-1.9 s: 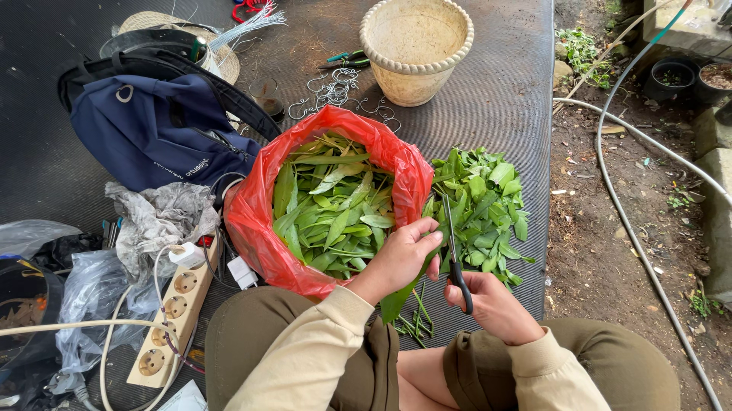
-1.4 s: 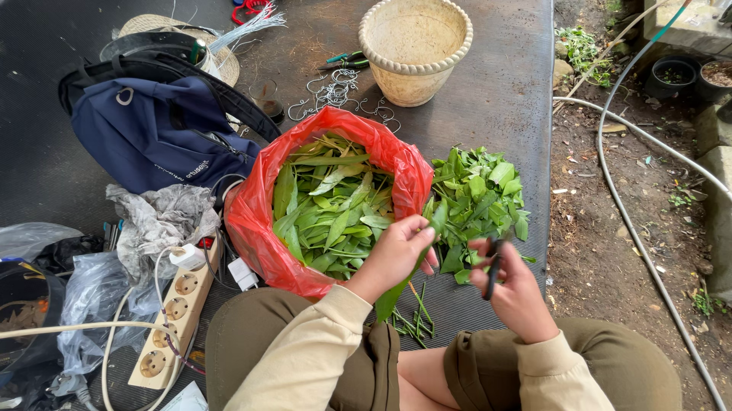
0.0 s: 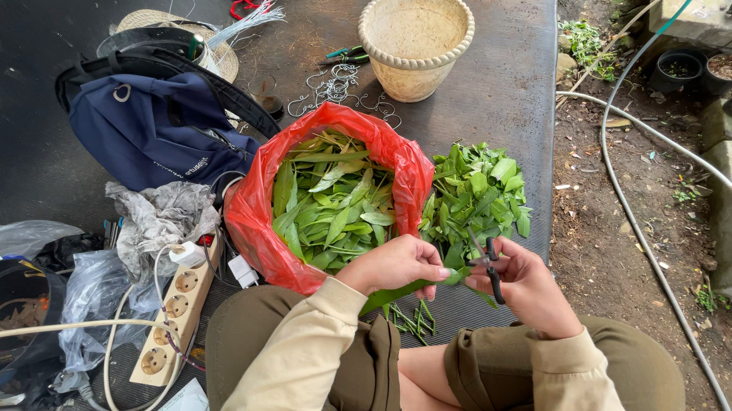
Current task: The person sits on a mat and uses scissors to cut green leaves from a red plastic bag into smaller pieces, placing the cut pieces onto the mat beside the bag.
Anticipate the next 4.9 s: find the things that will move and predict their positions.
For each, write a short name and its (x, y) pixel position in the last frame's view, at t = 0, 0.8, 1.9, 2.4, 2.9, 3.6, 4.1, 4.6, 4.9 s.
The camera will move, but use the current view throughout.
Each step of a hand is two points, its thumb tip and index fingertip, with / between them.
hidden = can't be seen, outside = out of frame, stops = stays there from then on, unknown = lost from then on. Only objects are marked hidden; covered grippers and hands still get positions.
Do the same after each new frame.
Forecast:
black-handled scissors: (488, 264) (484, 272) (482, 202) (511, 190) (447, 271) (441, 272) (440, 271) (442, 262) (445, 258)
long green leaf: (409, 287) (409, 290) (393, 257) (407, 240) (411, 265) (408, 273) (407, 275) (412, 261) (425, 237)
left hand: (448, 273)/(441, 279) (442, 283)/(436, 287) (404, 230)/(414, 220) (403, 222)/(400, 196) (425, 237)/(425, 235) (424, 241)/(423, 242) (424, 239)/(423, 240) (423, 242)/(422, 226) (433, 246)/(423, 210)
right hand: (475, 281)/(479, 256) (471, 293)/(468, 263) (491, 221)/(505, 204) (488, 207)/(513, 201) (437, 302)/(440, 300) (433, 304)/(434, 298) (433, 303)/(437, 302) (431, 293)/(438, 296) (433, 285)/(444, 293)

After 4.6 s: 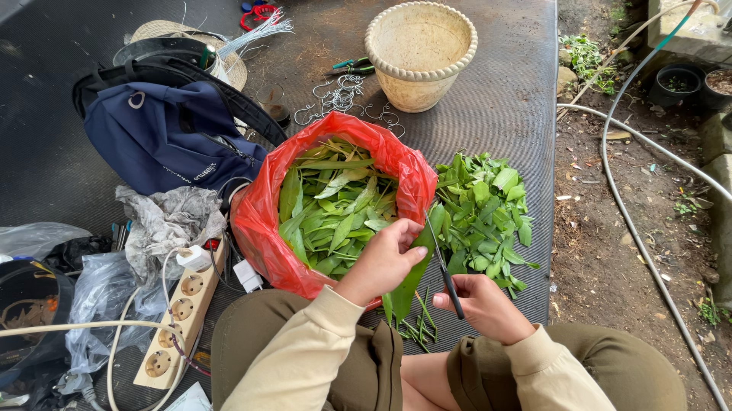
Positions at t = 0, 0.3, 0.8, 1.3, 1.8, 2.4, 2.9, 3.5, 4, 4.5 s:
black-handled scissors: (444, 269) (447, 266) (456, 266) (448, 276) (445, 273) (442, 274) (448, 273) (503, 251) (514, 237) (448, 294)
long green leaf: (414, 268) (428, 244) (417, 253) (423, 260) (421, 260) (428, 254) (417, 251) (428, 256) (437, 264) (436, 273)
left hand: (426, 249)/(424, 233) (435, 254)/(426, 218) (416, 231)/(425, 229) (435, 249)/(440, 251) (433, 246)/(439, 246) (432, 236)/(431, 246) (420, 226)/(424, 239) (435, 256)/(437, 249) (440, 265)/(446, 256) (443, 263)/(446, 259)
right hand: (433, 300)/(440, 304) (435, 293)/(446, 301) (447, 298)/(448, 294) (442, 307)/(440, 304) (434, 298)/(426, 298) (430, 297)/(422, 287) (437, 299)/(436, 300) (463, 272)/(465, 253) (472, 254)/(478, 247) (454, 271)/(468, 268)

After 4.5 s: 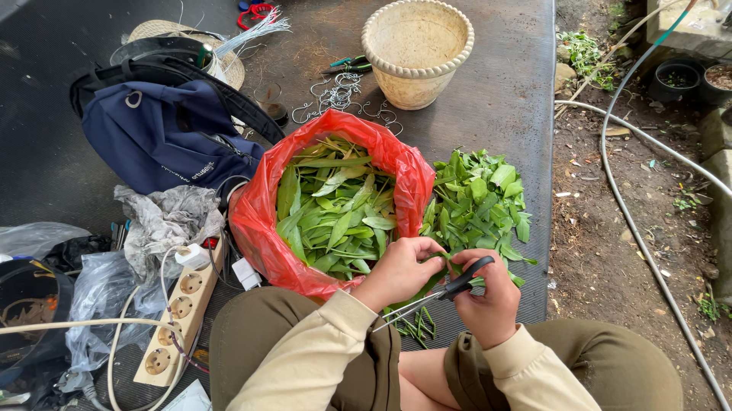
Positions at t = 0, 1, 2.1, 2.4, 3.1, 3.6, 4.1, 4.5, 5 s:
black-handled scissors: (446, 292) (495, 209) (438, 278) (437, 277) (439, 266) (447, 274) (445, 267) stops
long green leaf: (435, 272) (388, 259) (409, 249) (410, 249) (417, 231) (409, 224) (428, 241) (427, 241) (422, 232)
left hand: (442, 261)/(445, 257) (403, 230)/(411, 224) (414, 244)/(410, 239) (414, 243)/(410, 238) (418, 255)/(405, 209) (409, 219)/(417, 221) (428, 236)/(437, 238) (425, 234)/(434, 238) (420, 227)/(429, 232)
right hand: (453, 270)/(466, 267) (491, 230)/(510, 220) (436, 308)/(448, 317) (434, 306)/(447, 316) (430, 291)/(440, 302) (440, 303)/(438, 296) (441, 296)/(444, 302) stops

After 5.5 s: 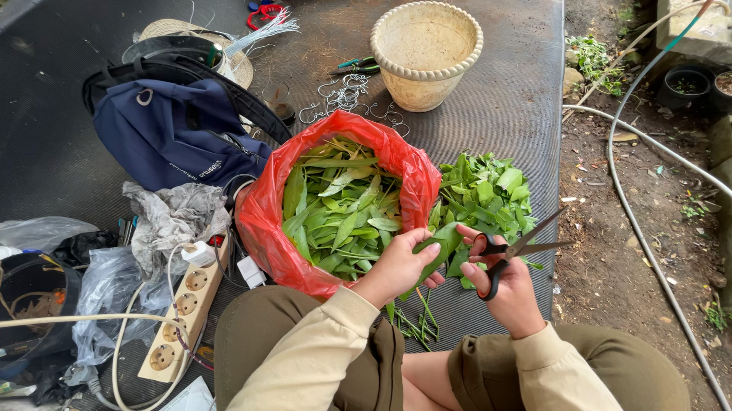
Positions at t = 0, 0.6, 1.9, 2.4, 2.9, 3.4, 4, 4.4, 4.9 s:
black-handled scissors: (508, 252) (516, 239) (503, 241) (535, 234) (487, 211) (490, 246) (441, 272) stops
long green leaf: (438, 249) (442, 252) (451, 248) (414, 248) (407, 222) (416, 221) (431, 223) stops
left hand: (438, 245)/(443, 242) (446, 251)/(450, 246) (449, 257)/(445, 257) (423, 238)/(426, 238) (398, 227)/(390, 205) (406, 226)/(402, 215) (421, 233)/(413, 224) stops
right hand: (462, 268)/(471, 258) (474, 257)/(482, 247) (467, 256)/(483, 248) (511, 232)/(526, 231) (469, 231)/(492, 230) (465, 260)/(476, 253) (433, 298)/(435, 302) (431, 296)/(433, 304) (429, 296)/(440, 309)

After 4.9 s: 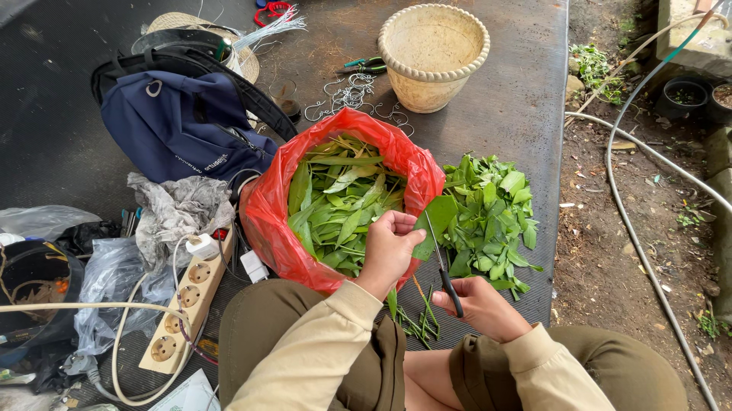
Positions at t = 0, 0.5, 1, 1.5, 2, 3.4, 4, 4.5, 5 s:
black-handled scissors: (443, 269) (449, 263) (446, 281) (450, 267) (448, 264) (523, 240) (513, 236) (520, 248) (469, 284)
long green leaf: (433, 225) (446, 215) (419, 205) (442, 223) (439, 219) (472, 242) (462, 253) (466, 250) (449, 254)
left hand: (424, 233)/(415, 224) (438, 256)/(430, 217) (412, 219)/(416, 206) (435, 233)/(437, 232) (433, 229)/(437, 229) (439, 238)/(447, 244) (454, 261)/(456, 251) (451, 261)/(445, 257) (445, 246)/(445, 248)
right hand: (432, 296)/(442, 310) (436, 287)/(445, 301) (435, 299)/(434, 303) (441, 291)/(438, 289) (436, 288)/(442, 300) (484, 246)/(505, 239) (480, 254)/(492, 244) (475, 254)/(503, 242) (459, 266)/(489, 262)

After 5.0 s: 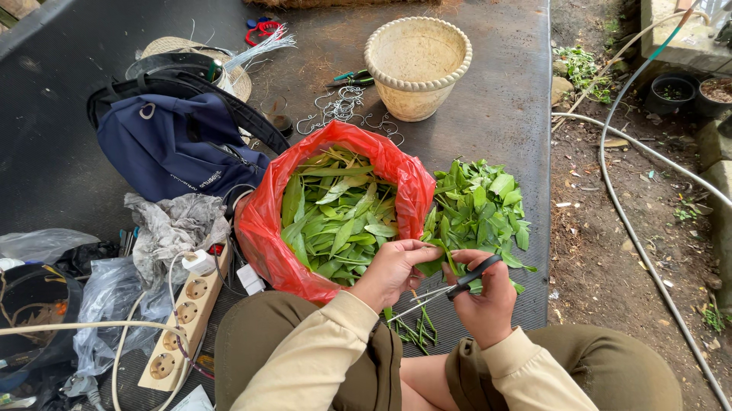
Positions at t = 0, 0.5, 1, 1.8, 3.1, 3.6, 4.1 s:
black-handled scissors: (455, 287) (489, 252) (492, 239) (457, 297) (445, 283) (449, 284) (562, 222)
long green leaf: (436, 258) (457, 252) (449, 264) (420, 236) (415, 241) (416, 241) (430, 263)
left hand: (433, 251)/(433, 253) (442, 259)/(439, 254) (441, 278)/(440, 248) (413, 252)/(417, 232) (414, 260)/(407, 235) (410, 262)/(406, 238) (427, 271)/(418, 246)
right hand: (445, 269)/(474, 264) (460, 254)/(482, 246) (470, 255)/(479, 244) (469, 332)/(463, 340) (462, 311)/(459, 330) (457, 312)/(471, 333) (537, 229)/(518, 250)

